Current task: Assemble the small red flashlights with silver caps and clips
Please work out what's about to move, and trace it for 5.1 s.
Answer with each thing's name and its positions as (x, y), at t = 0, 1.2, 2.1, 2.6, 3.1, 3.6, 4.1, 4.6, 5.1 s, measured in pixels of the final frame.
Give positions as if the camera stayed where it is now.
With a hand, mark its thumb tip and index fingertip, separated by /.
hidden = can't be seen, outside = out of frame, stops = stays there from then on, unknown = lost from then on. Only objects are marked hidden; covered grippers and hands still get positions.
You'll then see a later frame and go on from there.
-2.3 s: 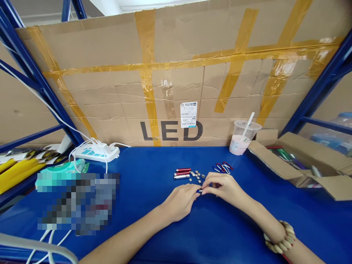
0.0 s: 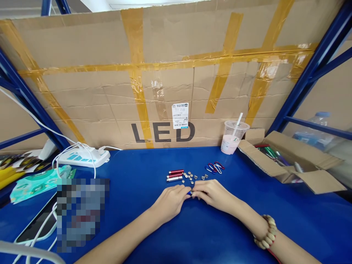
left hand: (189, 195)/(190, 195) (186, 194)/(193, 187) (187, 189)/(192, 184) (187, 189)/(193, 184) (188, 190)/(192, 184) (189, 191)/(193, 183) (189, 192)/(193, 186) (188, 190)/(193, 184) (189, 190)/(192, 183)
right hand: (192, 192)/(192, 199) (191, 190)/(193, 194) (190, 183)/(193, 195) (190, 181)/(194, 194) (191, 182)/(199, 192) (192, 182)/(200, 192) (192, 184)/(201, 193) (192, 184)/(200, 194) (192, 183)/(197, 192)

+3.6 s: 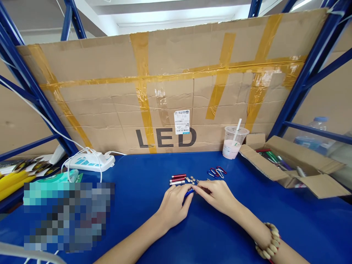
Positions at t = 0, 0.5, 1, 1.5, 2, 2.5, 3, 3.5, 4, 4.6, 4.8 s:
left hand: (191, 193)/(195, 186) (191, 195)/(195, 189) (191, 193)/(195, 187) (191, 193)/(195, 186) (192, 193)/(195, 187) (191, 193)/(195, 189) (190, 192)/(195, 187) (190, 195)/(199, 189) (190, 196)/(198, 193) stops
right hand: (194, 185)/(203, 195) (195, 186)/(204, 196) (194, 186)/(202, 197) (194, 186)/(200, 195) (195, 185)/(201, 195) (194, 186)/(201, 196) (194, 186)/(202, 196) (192, 189)/(202, 201) (191, 192)/(198, 205) stops

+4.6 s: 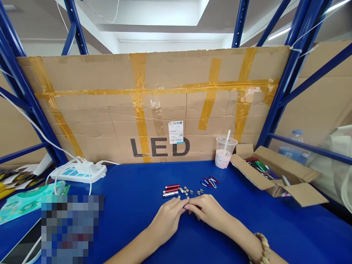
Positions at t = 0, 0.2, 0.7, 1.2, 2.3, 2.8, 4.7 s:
left hand: (184, 207)/(191, 204) (184, 208)/(192, 206) (185, 209)/(193, 206) (187, 211)/(193, 206) (188, 211)/(189, 211) (188, 211)/(189, 213) (184, 212)/(186, 208)
right hand: (185, 203)/(190, 216) (185, 205)/(191, 216) (186, 208)/(193, 215) (186, 208)/(192, 214) (185, 208)/(192, 216) (185, 207)/(194, 215) (185, 204)/(185, 206)

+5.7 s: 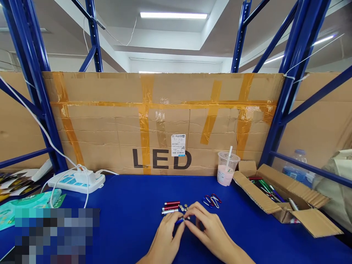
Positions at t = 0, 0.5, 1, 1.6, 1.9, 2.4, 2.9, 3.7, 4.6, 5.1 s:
small blue flashlight body: (180, 221) (182, 224) (181, 218) (182, 221) (183, 219) (183, 219) (185, 223) (185, 224) (185, 227) (184, 224)
silver flashlight end cap: (186, 219) (187, 221) (184, 217) (186, 220) (187, 217) (186, 218) (188, 222) (188, 223) (188, 226) (188, 223)
left hand: (183, 222)/(187, 218) (186, 225)/(191, 222) (183, 219)/(188, 219) (186, 221)/(191, 222) (185, 219)/(189, 218) (184, 220)/(190, 219) (185, 223)/(190, 226) (186, 224)/(191, 225) (185, 227)/(191, 224) (185, 226)/(190, 221)
right hand: (185, 222)/(184, 221) (189, 222)/(185, 214) (191, 218)/(184, 217) (191, 218)/(187, 216) (191, 220)/(187, 212) (191, 219)/(185, 211) (192, 221)/(187, 220) (192, 220)/(191, 222) (186, 228)/(190, 230) (186, 226)/(190, 228)

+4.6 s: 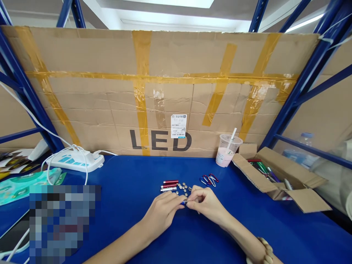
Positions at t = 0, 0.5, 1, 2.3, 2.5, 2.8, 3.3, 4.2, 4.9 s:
small blue flashlight body: (183, 203) (182, 200) (182, 201) (179, 198) (173, 194) (173, 193) (175, 189) (179, 193) (180, 199)
silver flashlight end cap: (186, 202) (186, 199) (185, 198) (185, 193) (184, 191) (184, 200) (187, 189) (185, 192) (184, 197)
left hand: (183, 203)/(188, 201) (182, 202)/(188, 197) (183, 203)/(187, 200) (180, 201)/(183, 197) (176, 197)/(178, 193) (175, 195)/(177, 190) (176, 192)/(180, 187) (183, 196)/(182, 190) (181, 201)/(184, 197)
right hand: (184, 204)/(187, 205) (184, 203)/(187, 203) (185, 199)/(187, 202) (185, 194)/(186, 198) (185, 193)/(186, 197) (182, 200)/(184, 202) (188, 191)/(189, 193) (188, 190)/(188, 192) (183, 199)/(186, 199)

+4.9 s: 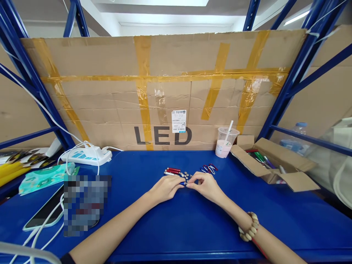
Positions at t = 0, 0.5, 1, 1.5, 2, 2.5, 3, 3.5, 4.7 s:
small blue flashlight body: (182, 183) (183, 187) (182, 182) (182, 181) (182, 180) (182, 181) (182, 180) (176, 178) (182, 184)
left hand: (183, 185)/(185, 182) (184, 189)/(185, 187) (184, 184)/(187, 180) (183, 183)/(187, 178) (182, 182)/(187, 177) (183, 183)/(187, 178) (182, 183)/(186, 179) (179, 178)/(181, 176) (185, 185)/(186, 183)
right hand: (185, 184)/(187, 184) (185, 188)/(188, 190) (185, 182)/(189, 185) (186, 182)/(188, 183) (186, 181)/(187, 181) (188, 178)/(187, 178) (185, 180)/(185, 175) (188, 174)/(188, 175) (193, 181)/(186, 181)

